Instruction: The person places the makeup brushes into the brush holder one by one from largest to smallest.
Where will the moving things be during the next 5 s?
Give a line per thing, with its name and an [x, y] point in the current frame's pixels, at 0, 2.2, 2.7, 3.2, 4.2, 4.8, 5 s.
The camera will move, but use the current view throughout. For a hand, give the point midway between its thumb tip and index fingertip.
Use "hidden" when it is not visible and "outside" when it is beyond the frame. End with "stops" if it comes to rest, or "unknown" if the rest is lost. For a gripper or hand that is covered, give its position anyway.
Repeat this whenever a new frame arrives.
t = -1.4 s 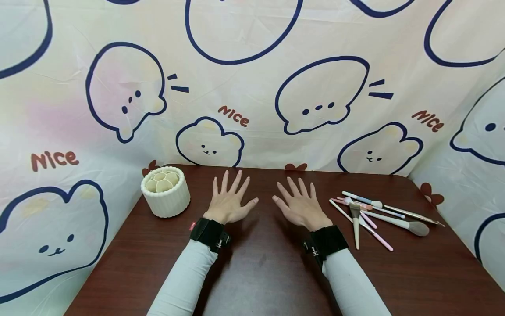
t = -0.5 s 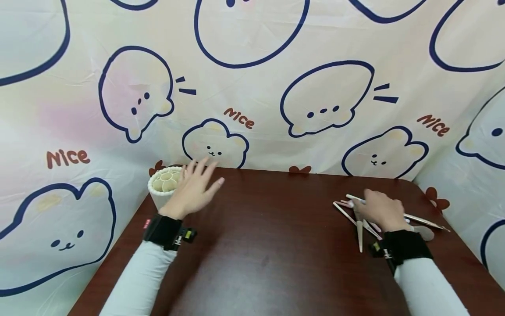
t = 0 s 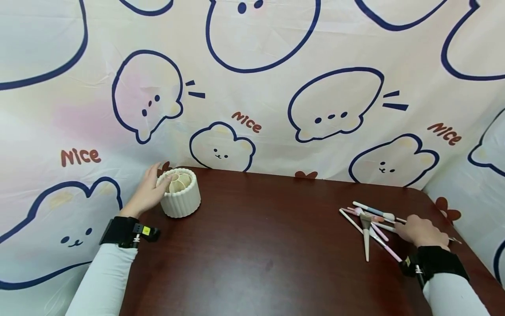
cream ribbed brush holder: [180, 193] [225, 210] [258, 219] [269, 224] stops
large gray powder brush: [391, 228] hidden [366, 171] [321, 163] [281, 191] [278, 200] [278, 201]
left hand: [175, 168] [225, 187] [259, 196] [271, 200] stops

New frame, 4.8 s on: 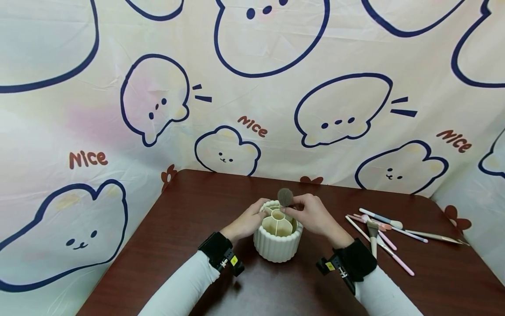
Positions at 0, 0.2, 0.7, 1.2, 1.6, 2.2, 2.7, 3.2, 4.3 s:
beige flat foundation brush: [373, 239] [373, 239] [373, 239] [373, 239] [373, 239] [373, 239] [379, 249] [382, 242] [333, 190]
right hand: [291, 209] [291, 210] [295, 211] [309, 207] [339, 205] [384, 225] [386, 239] [387, 233] [338, 186]

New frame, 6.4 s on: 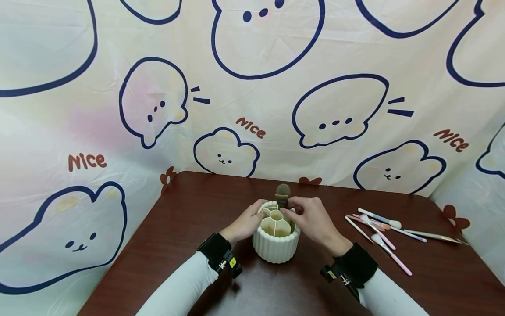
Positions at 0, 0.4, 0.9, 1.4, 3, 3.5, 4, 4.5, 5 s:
gold flat makeup brush: [435, 236] [435, 236] [435, 236] [435, 236] hidden hidden [428, 245] [385, 204] [341, 181]

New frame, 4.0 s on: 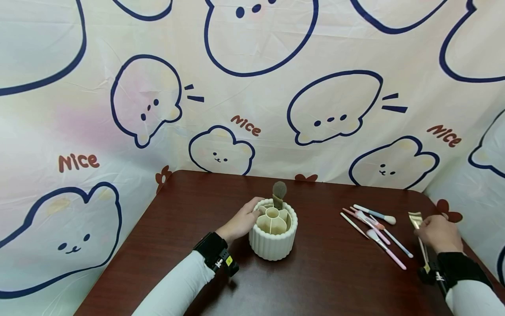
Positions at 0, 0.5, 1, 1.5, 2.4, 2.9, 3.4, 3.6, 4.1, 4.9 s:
gold flat makeup brush: [421, 240] [380, 201] [336, 179] [296, 186] [289, 199] [287, 200] stops
right hand: [430, 233] [386, 196] [343, 180] [305, 184] [296, 201] [294, 206] [296, 206] [296, 207] [308, 205] [374, 205]

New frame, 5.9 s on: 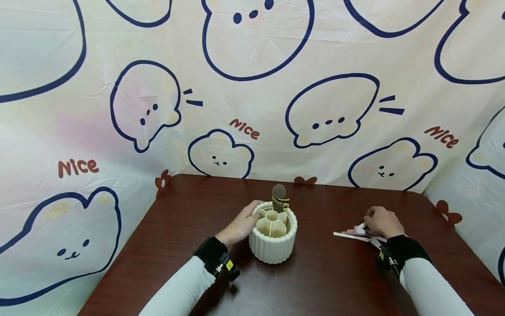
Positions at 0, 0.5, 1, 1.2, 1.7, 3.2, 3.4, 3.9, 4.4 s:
blue brush with white bristles: [365, 224] [364, 214] [337, 194] [329, 192] [308, 195] [282, 217] [281, 217] [283, 220] [288, 220]
right hand: [376, 219] [370, 212] [344, 192] [335, 189] [317, 195] [291, 223] [291, 222] [290, 226] [292, 228]

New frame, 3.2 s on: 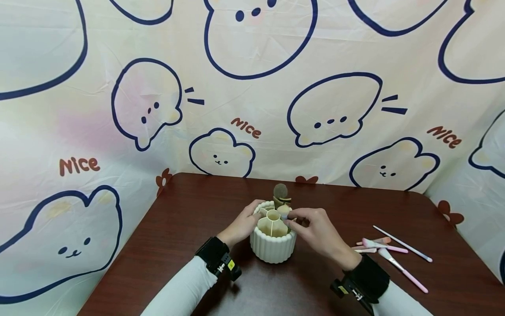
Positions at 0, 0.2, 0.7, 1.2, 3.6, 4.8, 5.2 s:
pink brush with fluffy bristles: [403, 270] [403, 270] [403, 270] [403, 270] hidden [303, 213] [287, 219]

